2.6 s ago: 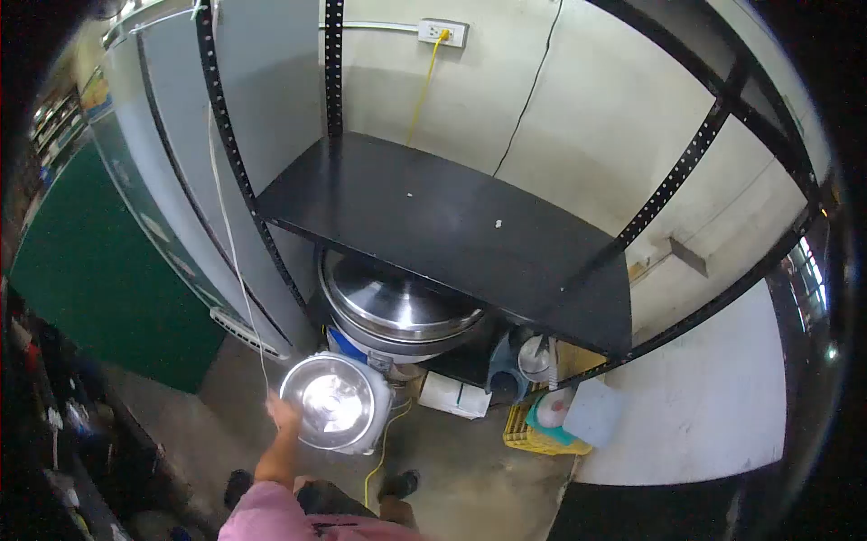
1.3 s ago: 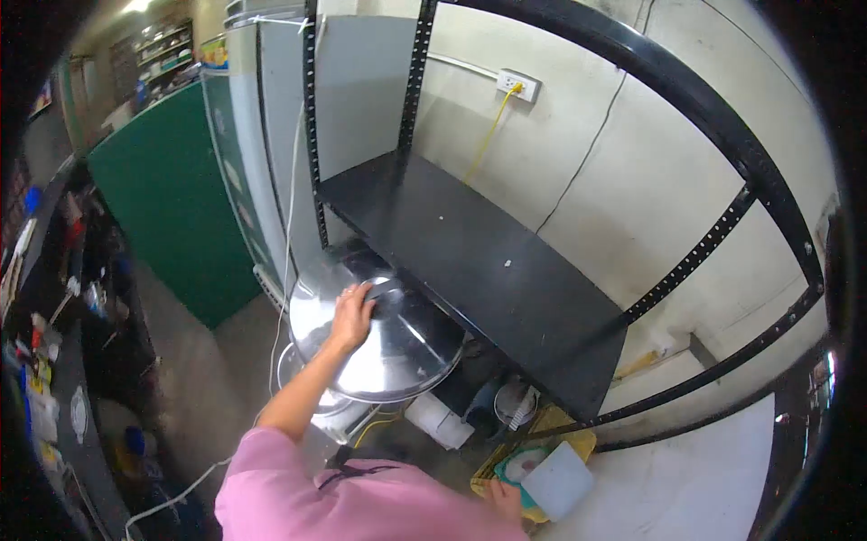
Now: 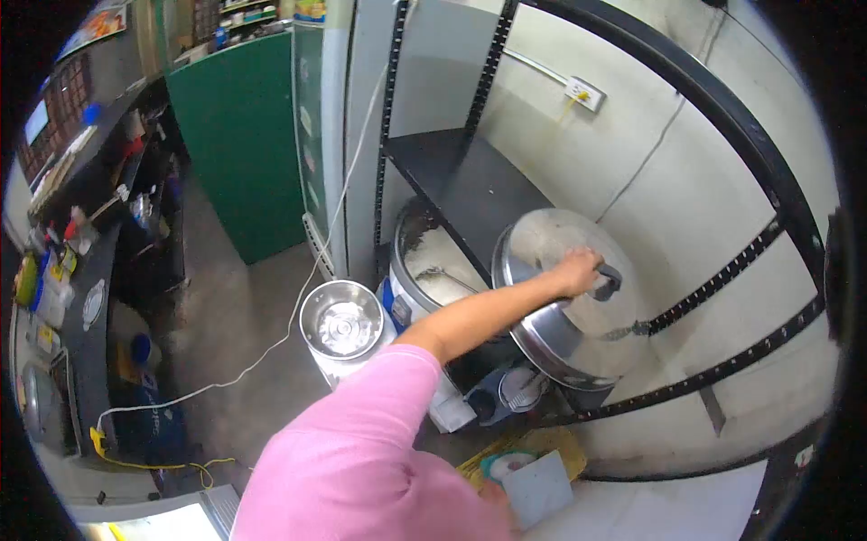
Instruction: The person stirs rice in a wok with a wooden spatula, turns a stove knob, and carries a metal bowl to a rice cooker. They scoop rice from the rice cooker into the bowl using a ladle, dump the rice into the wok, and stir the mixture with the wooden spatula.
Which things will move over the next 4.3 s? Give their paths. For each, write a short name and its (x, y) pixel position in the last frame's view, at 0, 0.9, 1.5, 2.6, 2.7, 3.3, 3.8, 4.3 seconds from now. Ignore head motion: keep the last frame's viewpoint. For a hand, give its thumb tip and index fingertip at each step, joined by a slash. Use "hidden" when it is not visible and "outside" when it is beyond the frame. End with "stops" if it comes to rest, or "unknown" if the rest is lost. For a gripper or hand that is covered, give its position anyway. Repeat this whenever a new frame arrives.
long-handled metal ladle: (444, 275) (445, 272) (438, 264) (441, 233) (438, 230) (426, 240) (417, 253) (419, 254)
left hand: (596, 276)/(599, 264) (122, 262)/(159, 261) (325, 221)/(335, 212) (392, 241)/(388, 217) (392, 240)/(388, 218) (394, 243)/(391, 220) (385, 248)/(384, 224) (310, 279)/(316, 261)
right hand: (488, 484)/(483, 485) (476, 290)/(480, 291) (450, 292)/(457, 284) (439, 249)/(450, 248) (436, 248)/(446, 250) (419, 252)/(428, 251) (423, 262)/(423, 265) (428, 267)/(432, 270)

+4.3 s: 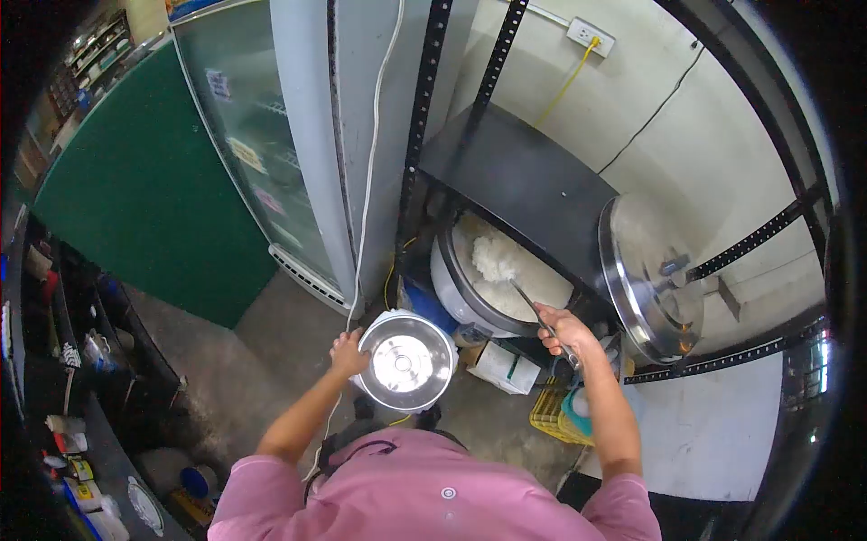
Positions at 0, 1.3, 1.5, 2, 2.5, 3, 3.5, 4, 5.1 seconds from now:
long-handled metal ladle: (530, 303) (433, 380) (436, 376) (464, 390) (538, 277) (517, 234) (507, 238) (482, 260) (542, 305)
left hand: (369, 355)/(359, 328) (333, 395)/(323, 376) (335, 390)/(326, 374) (365, 366)/(366, 356) (460, 287)/(440, 263) (463, 284)/(433, 251) (466, 286)/(434, 250) (468, 285)/(435, 249) (366, 374)/(353, 347)
right hand: (543, 312)/(535, 306) (442, 414)/(442, 389) (446, 414)/(448, 390) (492, 416)/(480, 402) (531, 296)/(540, 277) (514, 253)/(522, 234) (508, 256)/(507, 247) (481, 273)/(480, 263) (557, 319)/(548, 307)

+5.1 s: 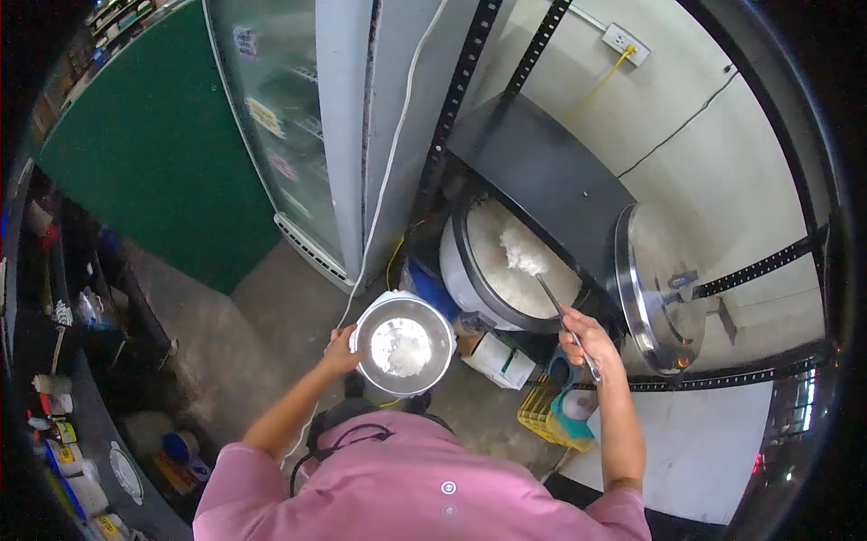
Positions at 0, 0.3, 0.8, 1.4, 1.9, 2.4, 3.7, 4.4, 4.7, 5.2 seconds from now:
long-handled metal ladle: (554, 302) (509, 347) (428, 353) (497, 377) (574, 294) (545, 280) (545, 307) (452, 377) (438, 358) (449, 375)
left hand: (365, 354)/(354, 325) (356, 361)/(345, 336) (342, 369)/(332, 349) (373, 353)/(368, 335) (478, 286)/(457, 247) (483, 284)/(466, 248) (386, 318)/(379, 285) (327, 366)/(313, 340) (316, 371)/(304, 348) (351, 352)/(344, 331)
right hand: (568, 317)/(559, 305) (526, 382)/(522, 356) (435, 390)/(435, 364) (523, 417)/(514, 394) (568, 310)/(577, 290) (539, 307)/(545, 289) (549, 333)/(551, 314) (454, 407)/(460, 377) (444, 396)/(446, 368) (461, 419)/(466, 388)

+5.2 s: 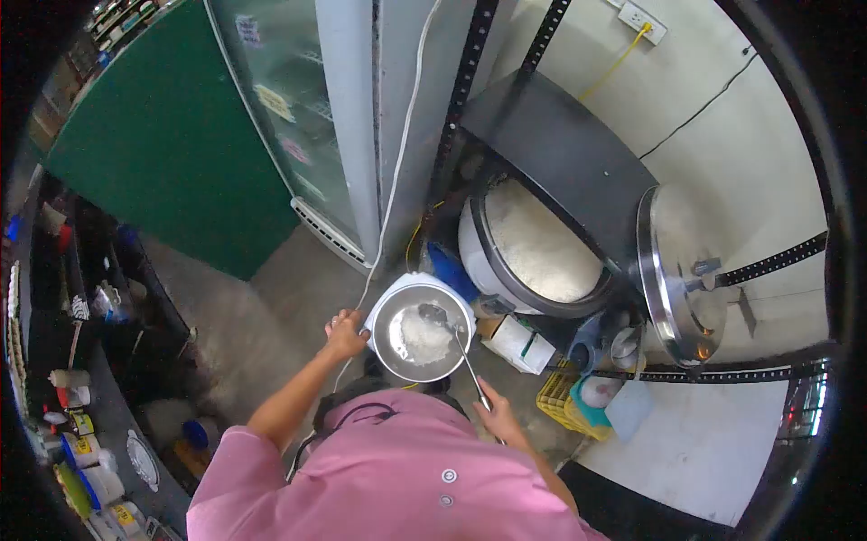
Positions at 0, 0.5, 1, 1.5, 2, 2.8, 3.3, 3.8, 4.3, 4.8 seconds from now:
long-handled metal ladle: (466, 360) (585, 311) (607, 305) (571, 300) (560, 291) (479, 359) (438, 344) (457, 353) (570, 324) (569, 267)
left hand: (367, 336)/(360, 315) (466, 288)/(462, 250) (502, 278)/(494, 235) (502, 280)/(493, 237) (499, 275)/(496, 234) (343, 346)/(337, 319) (339, 372)/(333, 352) (358, 350)/(354, 333) (430, 299)/(428, 274) (500, 279)/(491, 236)
right hand: (477, 406)/(483, 374) (590, 364)/(600, 335) (604, 344)/(615, 318) (572, 325)/(573, 308) (569, 316)/(569, 305) (499, 402)/(498, 377) (459, 381)/(450, 357) (480, 401)/(478, 375) (583, 377)/(583, 351) (570, 299)/(574, 273)

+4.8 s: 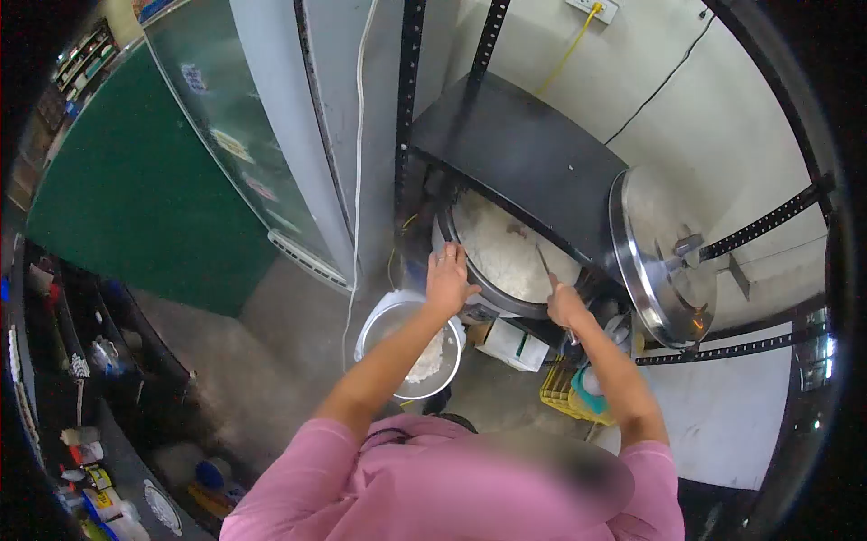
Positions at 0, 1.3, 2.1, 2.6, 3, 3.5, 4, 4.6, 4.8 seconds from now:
long-handled metal ladle: (546, 266) (539, 290) (442, 360) (427, 352) (445, 378) (439, 377) (539, 379) (579, 283) (569, 276)
left hand: (476, 290)/(460, 248) (425, 307)/(421, 272) (325, 413)/(314, 398) (321, 412)/(316, 409) (320, 418)/(317, 417) (346, 380)/(340, 370) (405, 330)/(401, 313) (470, 283)/(468, 254) (472, 285)/(468, 253)
right hand: (551, 298)/(552, 271) (554, 307)/(548, 296) (463, 404)/(454, 378) (444, 385)/(437, 361) (468, 416)/(461, 392) (461, 409)/(454, 387) (567, 411)/(557, 391) (590, 324)/(589, 295) (586, 321)/(585, 309)

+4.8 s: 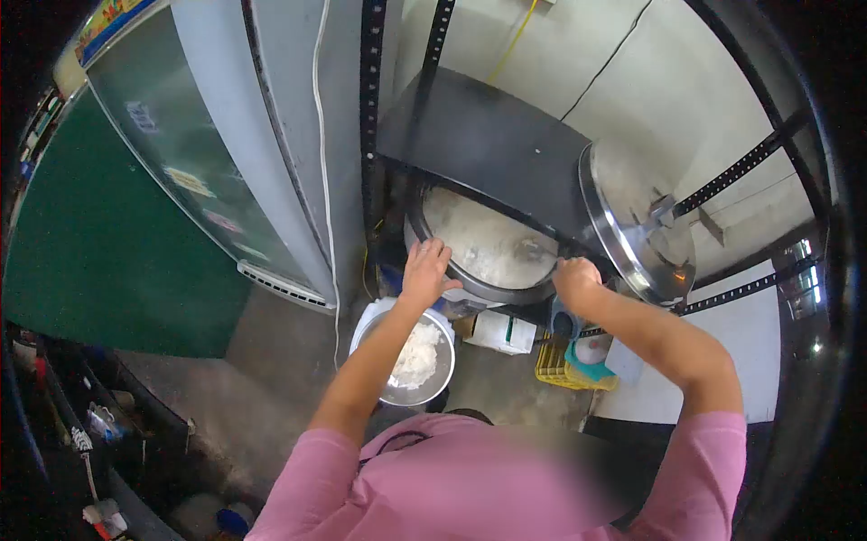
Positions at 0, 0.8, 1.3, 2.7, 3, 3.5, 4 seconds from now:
long-handled metal ladle: (551, 257) (548, 281) (564, 294) (487, 361) (433, 367) (459, 386) (561, 320)
left hand: (457, 283)/(449, 252) (458, 285)/(447, 253) (454, 288)/(441, 256) (351, 377)/(341, 360) (338, 406)/(329, 396) (349, 377)/(354, 375) (399, 356)/(399, 346)
right hand: (576, 297)/(572, 286) (572, 307)/(566, 307) (567, 313)/(569, 308) (508, 396)/(500, 367) (458, 403)/(450, 380) (482, 413)/(473, 392) (585, 369)/(578, 343)

